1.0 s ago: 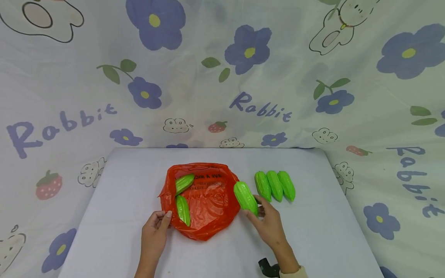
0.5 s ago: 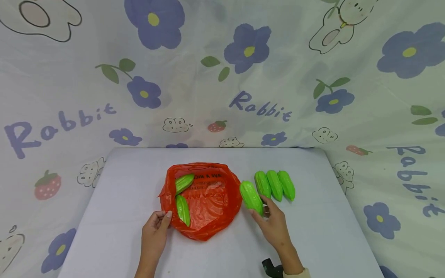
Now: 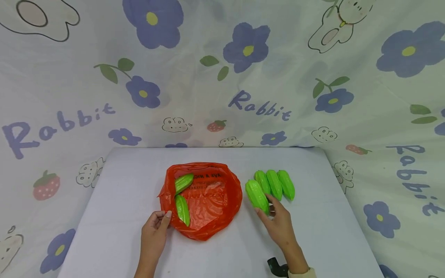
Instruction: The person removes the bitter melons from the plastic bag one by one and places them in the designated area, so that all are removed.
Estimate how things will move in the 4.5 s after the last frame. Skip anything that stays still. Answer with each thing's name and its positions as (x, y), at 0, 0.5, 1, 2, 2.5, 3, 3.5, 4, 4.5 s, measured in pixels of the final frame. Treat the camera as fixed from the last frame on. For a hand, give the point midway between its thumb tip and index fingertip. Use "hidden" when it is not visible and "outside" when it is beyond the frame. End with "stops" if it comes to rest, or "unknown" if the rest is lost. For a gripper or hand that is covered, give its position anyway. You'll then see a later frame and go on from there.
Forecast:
green bitter melon: (257, 197) (265, 197) (274, 197) (284, 197) (289, 197) (293, 194) (298, 194) (300, 191) (302, 186)
right hand: (254, 203) (261, 204) (270, 204) (282, 203) (285, 203) (289, 201) (295, 200) (298, 197) (300, 191)

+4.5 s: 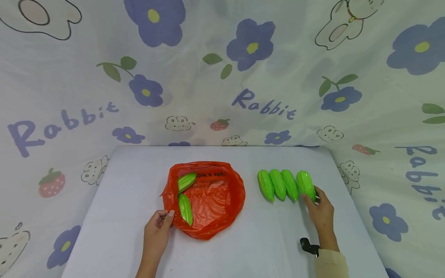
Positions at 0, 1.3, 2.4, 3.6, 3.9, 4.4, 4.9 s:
right hand: (304, 191) (302, 189) (302, 188) (305, 190) (301, 187) (281, 185) (266, 188)

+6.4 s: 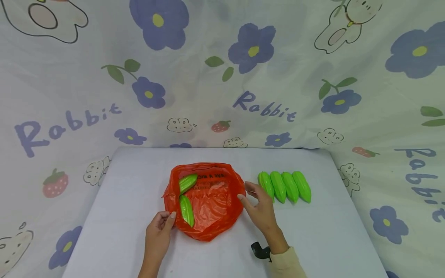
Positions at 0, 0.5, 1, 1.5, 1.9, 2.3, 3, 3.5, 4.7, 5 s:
right hand: (234, 191) (222, 196) (206, 203) (189, 209) (187, 211) (183, 217) (181, 220) (184, 218) (187, 218) (188, 217)

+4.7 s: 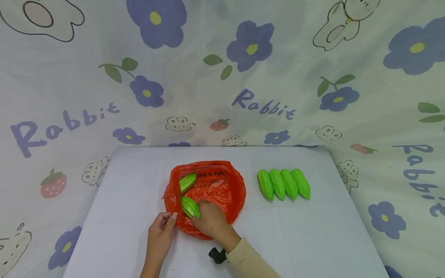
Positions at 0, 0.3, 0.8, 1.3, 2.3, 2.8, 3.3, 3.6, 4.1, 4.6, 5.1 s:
green bitter melon: (191, 208) (193, 208) (193, 207) (195, 205) (204, 202) (216, 202) (223, 203) (229, 204) (244, 203) (261, 201) (277, 201)
right hand: (187, 216) (188, 216) (189, 212) (190, 210) (198, 207) (211, 208) (219, 209) (226, 209) (240, 209) (257, 208) (274, 208)

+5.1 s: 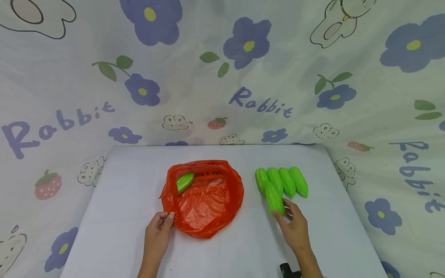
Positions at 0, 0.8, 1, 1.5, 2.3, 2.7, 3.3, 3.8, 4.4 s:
green bitter melon: (275, 199) (292, 204) (297, 207) (303, 208) stops
right hand: (272, 207) (290, 211) (295, 213) (302, 215) (306, 216) (305, 215) (305, 214) (306, 212) (298, 204)

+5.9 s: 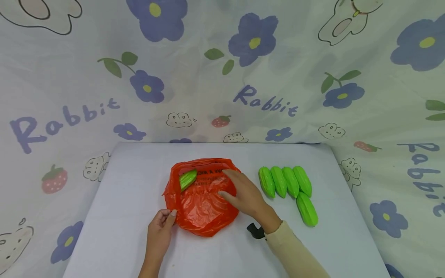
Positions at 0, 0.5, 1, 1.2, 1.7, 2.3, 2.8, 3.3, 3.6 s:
green bitter melon: (188, 180) (188, 180) (188, 180) (188, 180) (188, 182) (189, 183) (193, 184) (196, 187) (198, 190)
right hand: (213, 184) (194, 188) (181, 187) (180, 184) (182, 181) (182, 183) (189, 187) (193, 191) (196, 193)

